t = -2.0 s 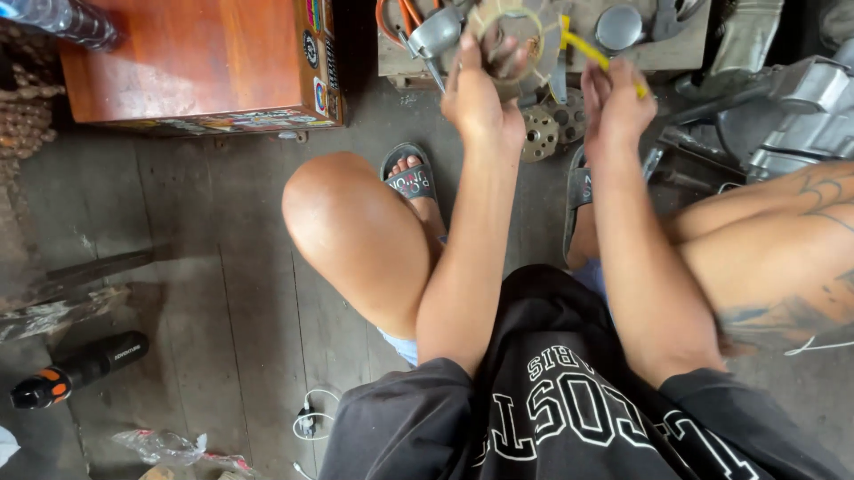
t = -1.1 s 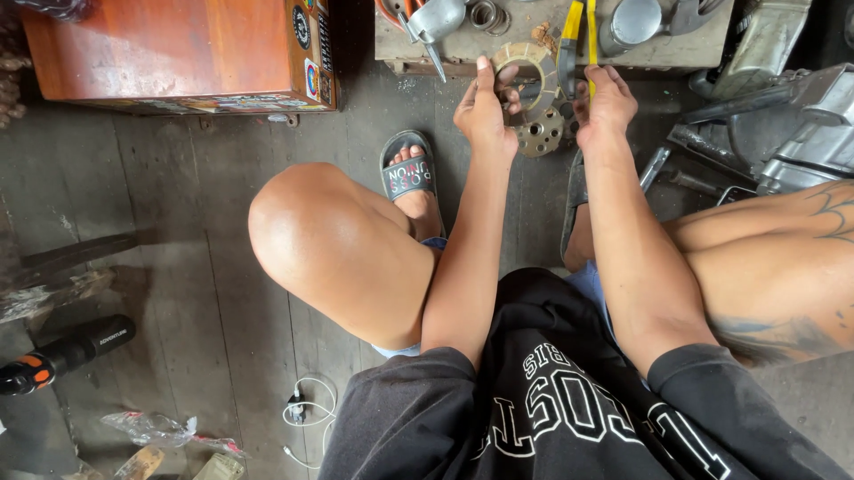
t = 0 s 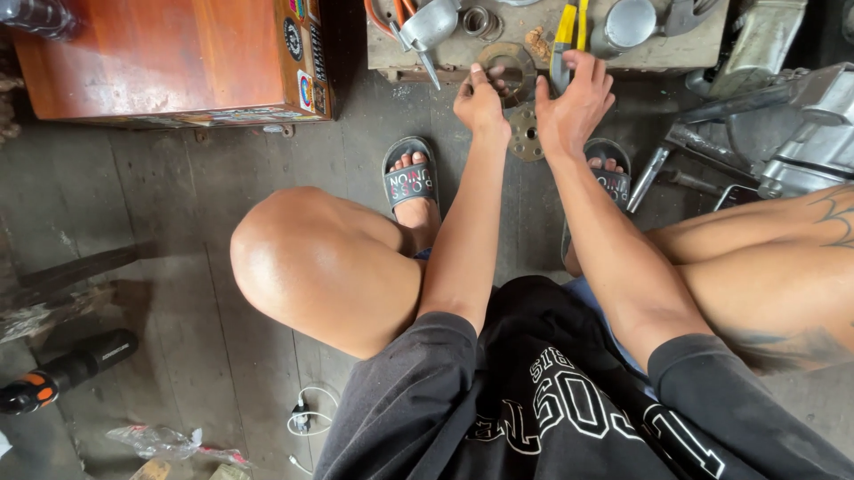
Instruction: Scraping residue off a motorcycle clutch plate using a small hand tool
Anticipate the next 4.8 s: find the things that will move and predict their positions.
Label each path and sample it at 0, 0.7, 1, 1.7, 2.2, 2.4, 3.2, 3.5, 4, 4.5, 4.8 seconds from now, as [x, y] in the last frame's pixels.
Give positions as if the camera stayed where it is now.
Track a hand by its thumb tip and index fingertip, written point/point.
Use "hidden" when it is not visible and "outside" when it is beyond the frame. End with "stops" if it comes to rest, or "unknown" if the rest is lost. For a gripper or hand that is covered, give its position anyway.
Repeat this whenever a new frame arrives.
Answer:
ring-shaped clutch plate: [504, 75] [505, 76] [508, 70] [519, 68] [528, 63] stops
thin yellow hacksaw blade: [582, 32] [571, 68] stops
yellow and gray utility knife: [562, 48] [570, 48] [539, 54] [514, 90] [512, 92] [510, 91] stops
left hand: [472, 68]/[486, 71] [485, 65]/[485, 77] [479, 68]/[487, 71] [486, 70]/[491, 76] [492, 75]/[495, 75] stops
right hand: [546, 85]/[564, 57] [564, 76]/[578, 51] [532, 68]/[542, 56] [515, 105]/[516, 71] [518, 110]/[515, 77] [517, 109]/[515, 78] [517, 102]/[519, 68] [513, 107]/[512, 76] [511, 104]/[510, 75] stops

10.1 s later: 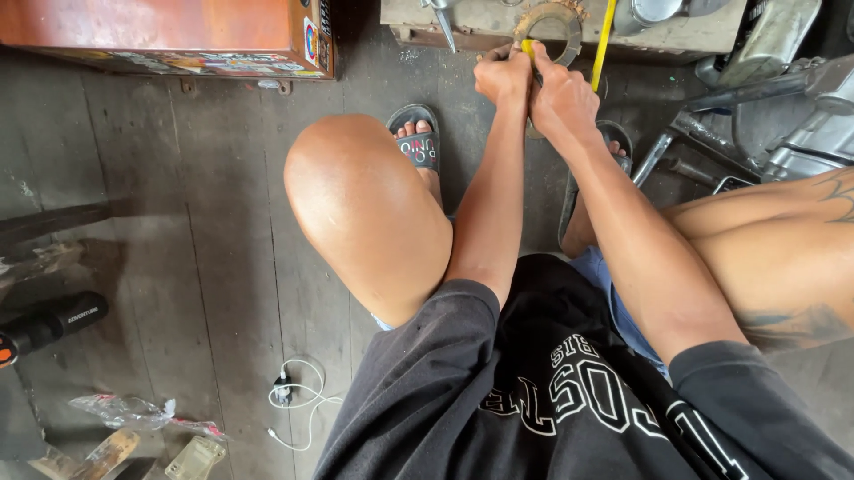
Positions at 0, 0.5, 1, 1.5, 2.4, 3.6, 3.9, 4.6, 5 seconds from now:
yellow and gray utility knife: [532, 61] [531, 56] [531, 53] [533, 51] [533, 54] [535, 48] [539, 39] stops
right hand: [534, 72]/[532, 38] [540, 73]/[536, 36] [538, 71]/[534, 36] [537, 68]/[533, 32] [541, 72]/[535, 33] [537, 62]/[541, 22] [539, 58]/[544, 20] stops

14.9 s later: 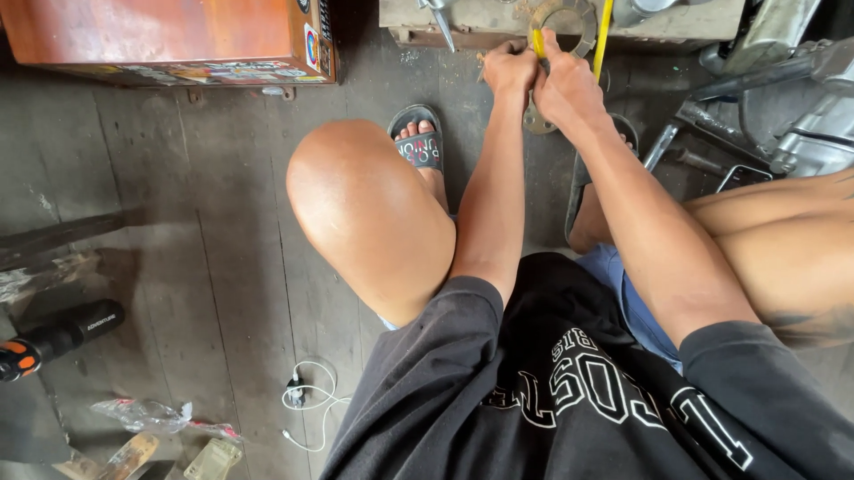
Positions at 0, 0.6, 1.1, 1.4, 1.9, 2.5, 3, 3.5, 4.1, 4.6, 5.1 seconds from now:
yellow and gray utility knife: [540, 52] [546, 41] [546, 43] [549, 40] [555, 43] [552, 46] [551, 49] [551, 52] [554, 42] stops
right hand: [543, 72]/[547, 29] [544, 57]/[554, 17] [544, 57]/[553, 21] [550, 61]/[557, 19] stops

